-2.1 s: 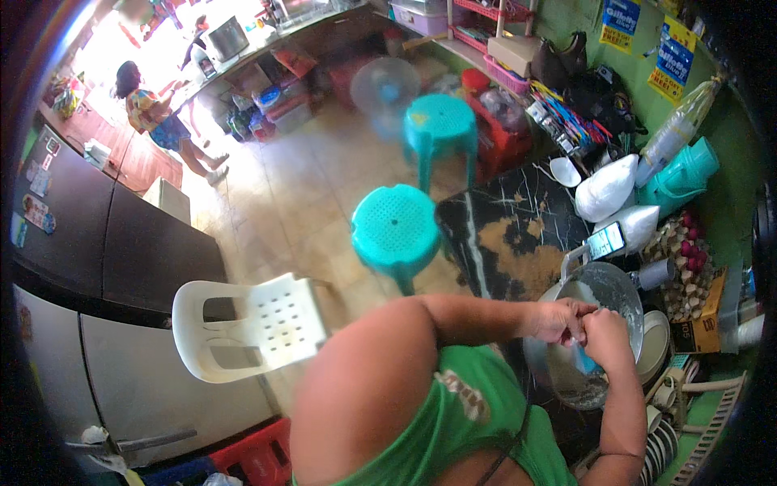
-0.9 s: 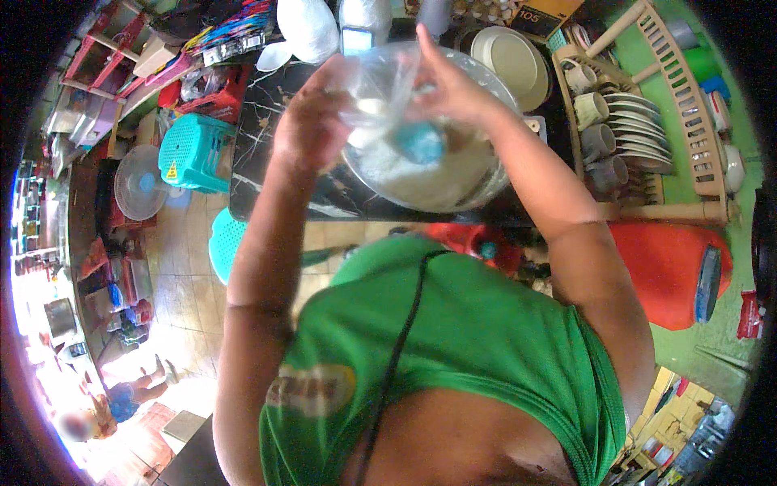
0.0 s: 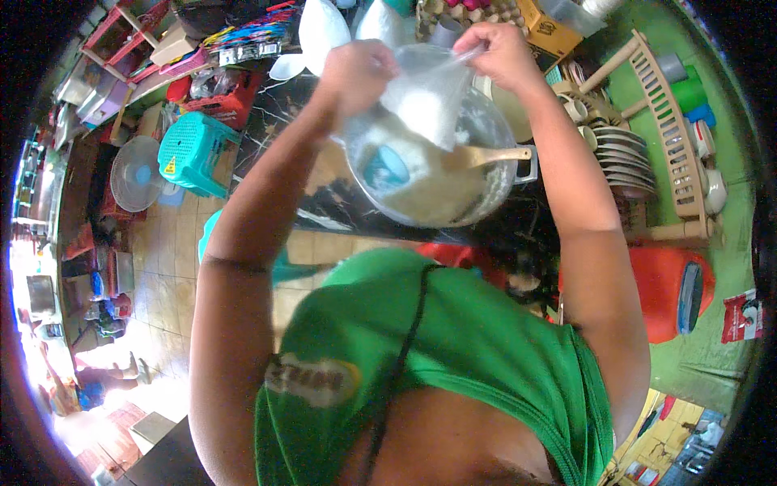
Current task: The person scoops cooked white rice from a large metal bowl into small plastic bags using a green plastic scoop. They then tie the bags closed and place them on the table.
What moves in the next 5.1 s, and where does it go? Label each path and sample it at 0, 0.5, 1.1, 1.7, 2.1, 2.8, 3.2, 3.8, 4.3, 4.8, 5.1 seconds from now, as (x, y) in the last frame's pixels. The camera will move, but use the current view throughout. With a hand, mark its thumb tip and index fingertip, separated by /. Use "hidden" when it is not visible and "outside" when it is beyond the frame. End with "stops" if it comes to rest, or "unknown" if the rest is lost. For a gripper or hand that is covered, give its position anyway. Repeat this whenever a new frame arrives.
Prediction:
small clear plastic bag of rice: (426, 103) (427, 116) (446, 88) (428, 123) (419, 128) (346, 170) (348, 153) (365, 138) (331, 43) (347, 152) (347, 145)
left hand: (392, 69)/(388, 65) (454, 59)/(450, 49) (307, 47)/(293, 32) (384, 135)/(390, 76) (409, 162)/(416, 87) (366, 137)/(363, 135) (351, 136)/(356, 142) (357, 159)/(351, 123) (307, 19)/outside (336, 123)/(329, 117) (333, 109)/(330, 104)
right hand: (467, 54)/(455, 45) (448, 73)/(431, 43) (480, 56)/(470, 44) (465, 81)/(450, 74) (442, 63)/(419, 60) (324, 85)/(295, 87) (321, 100)/(290, 38) (376, 140)/(391, 114) (381, 63)/(370, 74) (363, 120)/(377, 112) (354, 95)/(357, 106)

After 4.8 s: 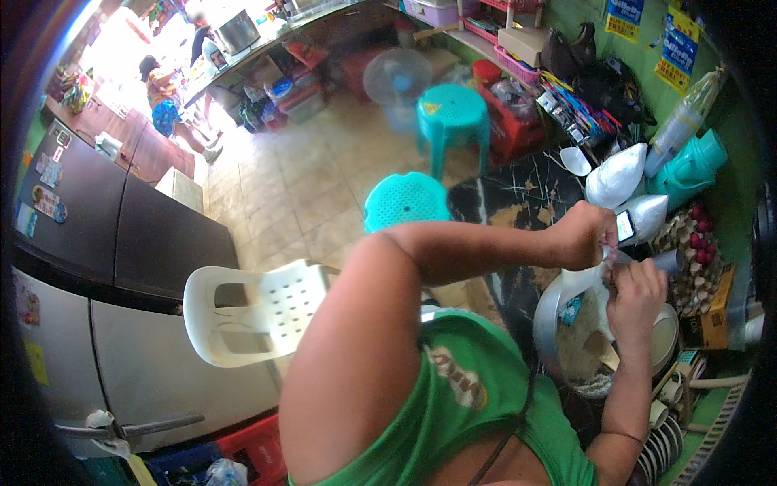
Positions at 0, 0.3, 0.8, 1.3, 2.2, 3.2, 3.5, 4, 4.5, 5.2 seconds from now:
small clear plastic bag of rice: (588, 279) (586, 273) (596, 302) (601, 313) (587, 301) (576, 312) (578, 321) (575, 313) (583, 303) (565, 310)
left hand: (602, 258)/(604, 251) (602, 244)/(604, 239) (593, 275)/(603, 279) (602, 288)/(602, 283) (596, 273)/(597, 267) (590, 286)/(587, 276) (583, 301)/(593, 288) (588, 302)/(594, 291) (586, 279)/(594, 270) (554, 296)/(556, 299)
right hand: (613, 275)/(622, 280) (622, 255)/(618, 263) (613, 281)/(621, 280) (623, 282)/(620, 297) (604, 283)/(608, 282) (602, 284)/(615, 284) (599, 297)/(613, 293) (594, 298)/(613, 300) (590, 290)/(595, 288) (576, 302)/(583, 298)

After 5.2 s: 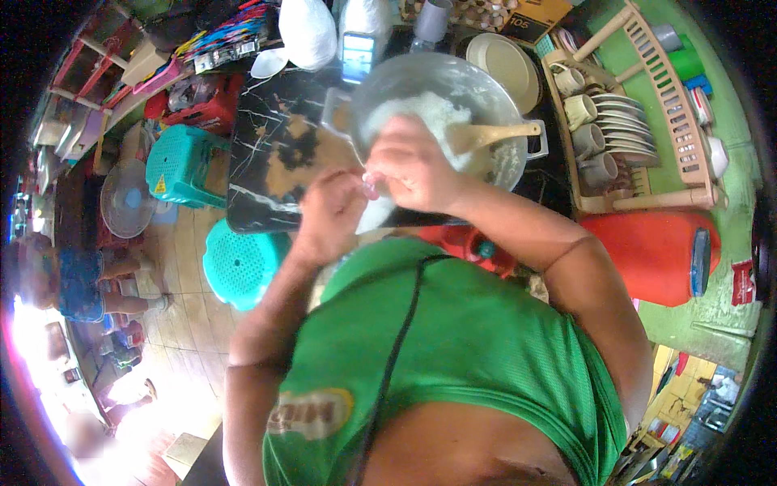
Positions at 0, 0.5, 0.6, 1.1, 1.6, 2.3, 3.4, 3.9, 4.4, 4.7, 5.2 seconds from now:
small clear plastic bag of rice: (374, 211) (381, 207) (381, 209) (313, 184) (294, 165) (285, 167) stops
teal plastic scoop cup: (401, 161) (401, 161) (401, 161) (401, 161) (401, 161) (399, 155) (417, 170) (399, 109) (387, 118) (394, 105) (357, 76)
beige rice paddle: (492, 134) (492, 134) (492, 134) (492, 134) (462, 139) (470, 137) (479, 141) (435, 96) (451, 126) (454, 155) (408, 100)
left hand: (363, 193)/(368, 192) (369, 186)/(370, 180) (367, 191)/(368, 184) (287, 168)/(286, 161) (279, 164)/(277, 163) (385, 169)/(376, 159) (425, 177)/(425, 152) (394, 127)/(393, 116) (376, 141)/(373, 128) (373, 128)/(362, 120) (354, 115)/(335, 111)
right hand: (381, 177)/(379, 170) (380, 180)/(382, 175) (384, 175)/(385, 173) (448, 92)/(450, 87) (468, 111)/(474, 106) (492, 128)/(488, 125) (503, 119)/(499, 116) (462, 77)/(453, 70) (471, 111)/(466, 106) (487, 140)/(481, 134) (432, 87)/(429, 82)

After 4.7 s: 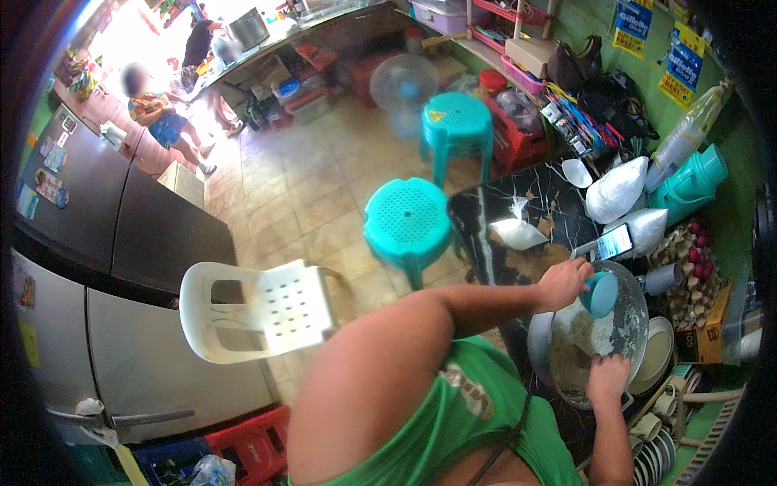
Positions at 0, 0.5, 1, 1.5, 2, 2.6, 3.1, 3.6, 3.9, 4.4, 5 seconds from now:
teal plastic scoop cup: (600, 293) (609, 254) (610, 259) (610, 261) (612, 263) (611, 263) (611, 265) (607, 262) (608, 263) (608, 255) (607, 249)
beige rice paddle: (586, 355) (605, 300) (581, 316) (565, 351) (616, 313) (573, 333) (616, 313) (582, 319) (567, 339) (622, 312) (587, 305)
left hand: (583, 288)/(585, 277) (587, 269)/(585, 254) (582, 270)/(588, 252) (585, 269)/(590, 253) (588, 271)/(589, 255) (589, 272)/(589, 255) (588, 271)/(586, 258) (581, 272)/(585, 257) (584, 272)/(585, 257) (586, 267)/(585, 255) (585, 262)/(584, 249)
right hand: (602, 372)/(604, 365) (618, 311)/(620, 307) (592, 318)/(594, 309) (581, 362)/(582, 358) (628, 328)/(631, 326) (587, 344)/(589, 341) (623, 329)/(627, 329) (590, 328)/(593, 327) (575, 355)/(583, 352) (636, 329)/(639, 323) (597, 313)/(599, 309)

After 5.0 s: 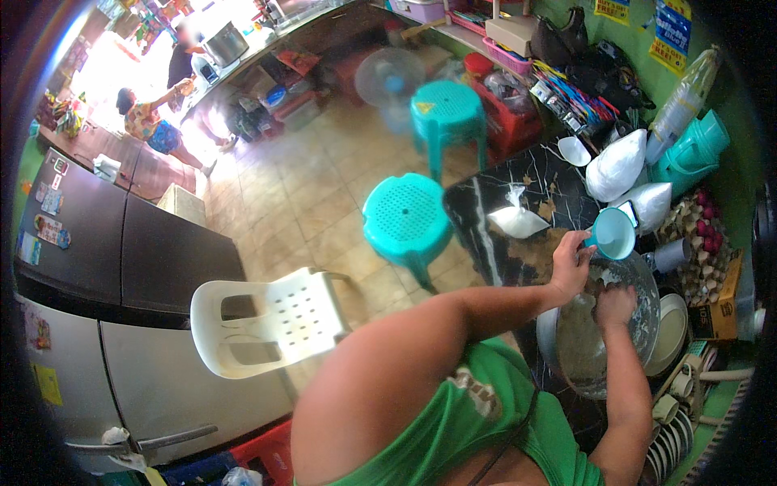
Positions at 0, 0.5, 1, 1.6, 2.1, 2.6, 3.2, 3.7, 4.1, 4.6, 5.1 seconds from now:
teal plastic scoop cup: (612, 233) (615, 237) (614, 240) (615, 247) (615, 248) (616, 250) (623, 256) (625, 258) (618, 231) (603, 227) (611, 299)
beige rice paddle: (596, 289) (583, 307) (578, 343) (614, 316) (599, 348) (579, 359) (581, 349) (589, 343) (600, 334) (627, 322) (649, 322)
left hand: (590, 248)/(587, 235) (591, 250)/(591, 235) (592, 250)/(590, 237) (595, 257)/(592, 243) (597, 259)/(593, 244) (596, 259)/(593, 244) (602, 265)/(599, 250) (607, 266)/(604, 254) (611, 237)/(600, 228) (598, 224)/(590, 211) (613, 290)/(607, 286)
right hand: (608, 297)/(608, 292) (597, 315)/(597, 317) (601, 356)/(601, 349) (629, 330)/(631, 326) (615, 364)/(616, 359) (594, 374)/(599, 367) (592, 363)/(596, 353) (595, 360)/(599, 345) (609, 351)/(612, 337) (634, 344)/(637, 330) (647, 348)/(659, 332)

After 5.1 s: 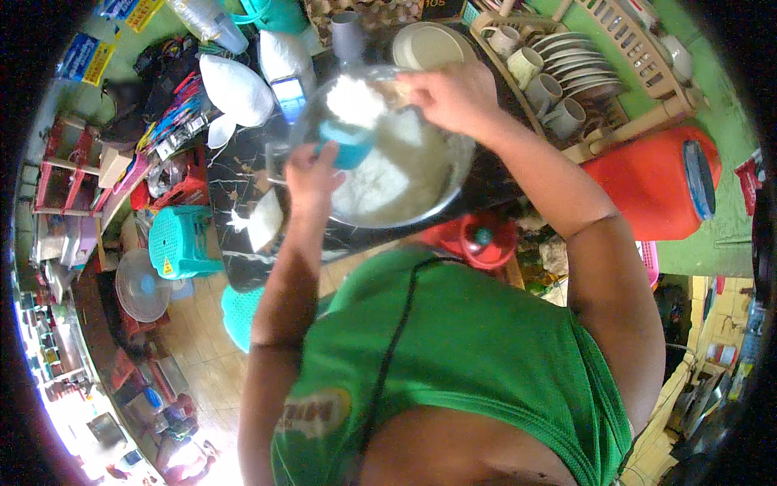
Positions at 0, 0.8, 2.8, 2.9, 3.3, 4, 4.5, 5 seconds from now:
teal plastic scoop cup: (346, 143) (340, 147) (294, 155) (297, 149) (325, 143) (351, 143) (337, 140) (320, 132)
beige rice paddle: (386, 95) (370, 131) (395, 171) (397, 167) (405, 98) (375, 125) (391, 126) (368, 132)
left hand: (332, 143)/(331, 146) (314, 155)/(316, 158) (282, 175)/(281, 172) (281, 173)/(282, 173) (310, 156)/(305, 156) (328, 151)/(331, 154) (313, 159)/(316, 160) (315, 159)/(301, 152)
right hand: (419, 99)/(404, 79) (435, 145)/(406, 129) (408, 161)/(398, 153) (410, 157)/(401, 151) (425, 101)/(414, 89) (436, 147)/(401, 127) (459, 150)/(423, 131) (409, 146)/(392, 132)

